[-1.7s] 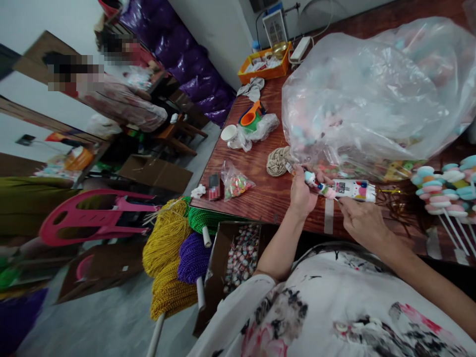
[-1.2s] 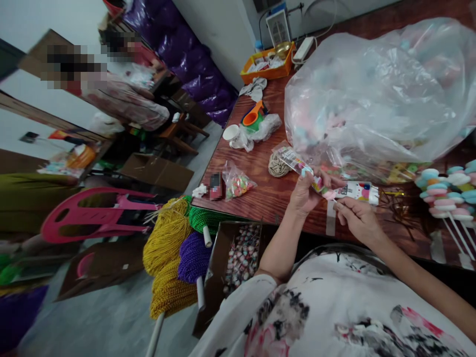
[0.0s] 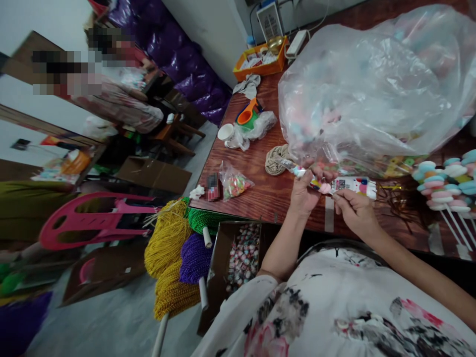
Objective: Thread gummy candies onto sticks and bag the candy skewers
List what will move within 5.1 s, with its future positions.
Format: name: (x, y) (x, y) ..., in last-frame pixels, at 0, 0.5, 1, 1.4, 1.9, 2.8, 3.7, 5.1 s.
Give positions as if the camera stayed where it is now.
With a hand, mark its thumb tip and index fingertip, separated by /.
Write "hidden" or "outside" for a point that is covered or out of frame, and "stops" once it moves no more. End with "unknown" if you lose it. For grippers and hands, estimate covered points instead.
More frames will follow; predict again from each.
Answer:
pastel gummy candy skewer: (323, 187) (317, 192) (320, 186) (326, 180) (325, 179) (326, 169) (305, 187) (346, 235)
clear printed candy wrapper: (298, 171) (289, 168) (290, 166) (308, 162) (307, 160) (321, 163) (297, 180) (342, 244)
left hand: (312, 168)/(315, 167) (293, 161)/(306, 169) (304, 160)/(315, 178) (308, 175)/(303, 172) (317, 182)/(317, 182) (334, 203)/(332, 196) (308, 175)/(312, 190) (354, 222)/(357, 223)
right hand: (334, 197)/(332, 205) (330, 201)/(329, 211) (337, 203)/(333, 208) (338, 195)/(337, 208) (339, 201)/(334, 202) (341, 197)/(334, 197) (332, 206)/(333, 217) (360, 226)/(355, 232)

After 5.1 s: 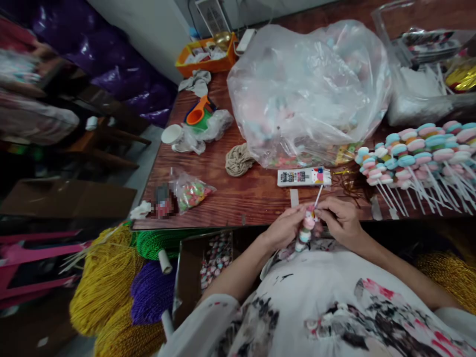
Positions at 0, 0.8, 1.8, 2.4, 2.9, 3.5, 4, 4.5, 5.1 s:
pastel gummy candy skewer: (307, 222) (313, 234) (303, 186) (311, 186) (306, 184) (309, 189) (310, 209) (304, 242) (300, 213)
clear printed candy wrapper: (305, 231) (310, 237) (300, 191) (309, 189) (303, 188) (307, 192) (303, 214) (295, 239) (299, 212)
gold twist tie: hidden hidden (309, 195) (319, 193) (312, 186) (315, 189) (321, 202) (317, 247) hidden
left hand: (311, 209)/(317, 210) (318, 231)/(312, 236) (309, 185)/(314, 190) (314, 183)/(315, 195) (309, 179)/(310, 190) (314, 187)/(311, 199) (323, 203)/(314, 213) (312, 249)/(310, 248) (307, 223)/(304, 217)
right hand: (318, 212)/(315, 217) (326, 222)/(326, 229) (313, 187)/(306, 185) (321, 185)/(319, 180) (314, 186)/(314, 180) (318, 191)/(316, 191) (321, 205)/(322, 208) (327, 240)/(315, 245) (316, 219)/(315, 224)

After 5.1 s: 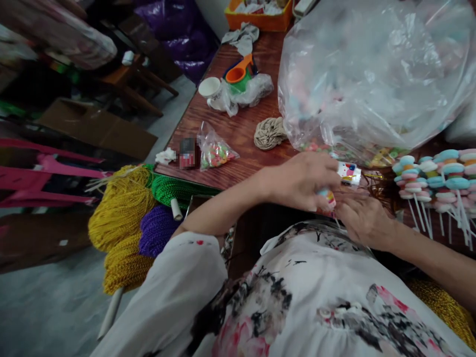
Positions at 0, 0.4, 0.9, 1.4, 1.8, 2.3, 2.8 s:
pastel gummy candy skewer: (328, 201) (323, 193) (302, 204) (246, 209) hidden hidden hidden
clear printed candy wrapper: (326, 199) (322, 187) (301, 201) (241, 210) hidden hidden hidden
left hand: (339, 212)/(335, 206) (336, 190)/(344, 173) (304, 214)/(314, 198) (241, 212)/(245, 212) (309, 194)/(308, 188) (331, 177)/(332, 179) (335, 168)/(335, 172)
right hand: (341, 211)/(337, 216) (331, 201)/(336, 210) (311, 208)/(309, 212) (307, 199)/(303, 200) (363, 189)/(364, 190) (366, 191)/(363, 190) (349, 189)/(346, 178)

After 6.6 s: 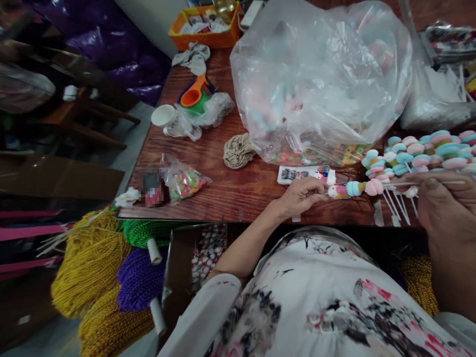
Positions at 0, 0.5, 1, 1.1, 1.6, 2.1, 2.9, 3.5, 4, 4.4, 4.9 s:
pastel gummy candy skewer: (364, 188) (353, 194) (344, 195) (343, 190) (343, 196) (338, 199) (325, 193) (332, 172) (314, 182) (306, 185) (306, 182)
clear printed candy wrapper: (321, 191) (321, 196) (320, 196) (318, 194) (324, 207) (322, 202) (288, 192) (307, 142) (278, 157) (276, 160) (270, 158)
left hand: (328, 198)/(321, 199) (341, 208)/(336, 193) (344, 209)/(329, 193) (337, 203)/(327, 192) (348, 236)/(333, 216) (352, 223)/(342, 207) (311, 197)/(324, 190) (325, 192)/(329, 172) (273, 131)/(288, 159) (276, 145)/(287, 167) (257, 146)/(281, 162)
right hand: (420, 186)/(420, 180) (402, 193)/(398, 192) (388, 184)/(382, 183) (386, 183)/(382, 182) (382, 179)/(377, 180) (370, 183)/(365, 188) (381, 203)/(377, 190) (338, 194)/(330, 191) (327, 200)/(322, 201) (320, 204)/(311, 205) (324, 194)/(320, 192)

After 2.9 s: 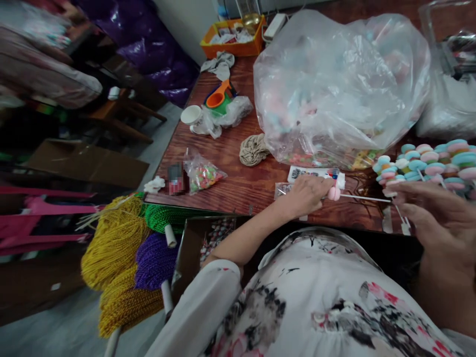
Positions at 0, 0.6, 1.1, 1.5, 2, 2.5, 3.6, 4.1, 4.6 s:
pastel gummy candy skewer: (332, 193) (340, 172) (322, 181) (314, 183) (315, 180) (310, 180) (304, 179) (305, 180) (303, 175)
clear printed candy wrapper: (296, 190) (318, 142) (290, 155) (287, 158) (282, 156) (278, 152) (274, 148) (274, 154) (281, 154)
left hand: (318, 197)/(332, 190) (332, 190)/(337, 171) (287, 131)/(299, 158) (289, 144)/(297, 166) (272, 144)/(292, 160) (278, 148)/(297, 164) (288, 155)/(305, 170) (293, 148)/(291, 160) (301, 155)/(302, 165)
right hand: (386, 204)/(383, 191) (345, 195)/(338, 192) (334, 199)/(329, 200) (327, 203)/(318, 204) (331, 194)/(327, 191) (324, 196)/(319, 197) (315, 188)/(319, 200) (321, 191)/(314, 192) (313, 184)/(309, 186)

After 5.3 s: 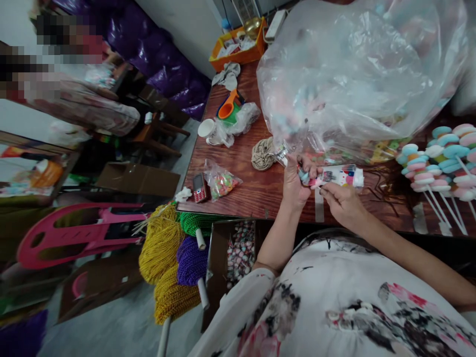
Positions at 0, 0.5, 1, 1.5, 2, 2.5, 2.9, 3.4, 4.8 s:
pastel gummy candy skewer: (312, 181) (318, 175) (311, 181) (310, 184) (312, 182) (314, 185) (321, 178) (321, 181) (311, 185)
clear printed candy wrapper: (288, 162) (286, 160) (290, 158) (293, 156) (291, 163) (302, 157) (298, 158) (304, 160) (298, 174)
left hand: (286, 149)/(302, 167) (283, 144)/(299, 162) (281, 150)/(301, 164) (289, 149)/(306, 165) (278, 155)/(305, 168) (304, 154)/(316, 170) (309, 160)/(318, 166) (317, 166)/(327, 179) (283, 161)/(302, 172)
right hand: (323, 192)/(322, 200) (337, 185)/(330, 185) (323, 194)/(317, 195) (325, 199)/(318, 197) (323, 197)/(318, 185) (331, 200)/(318, 189) (333, 190)/(330, 192) (328, 189)/(325, 195) (334, 199)/(318, 189)

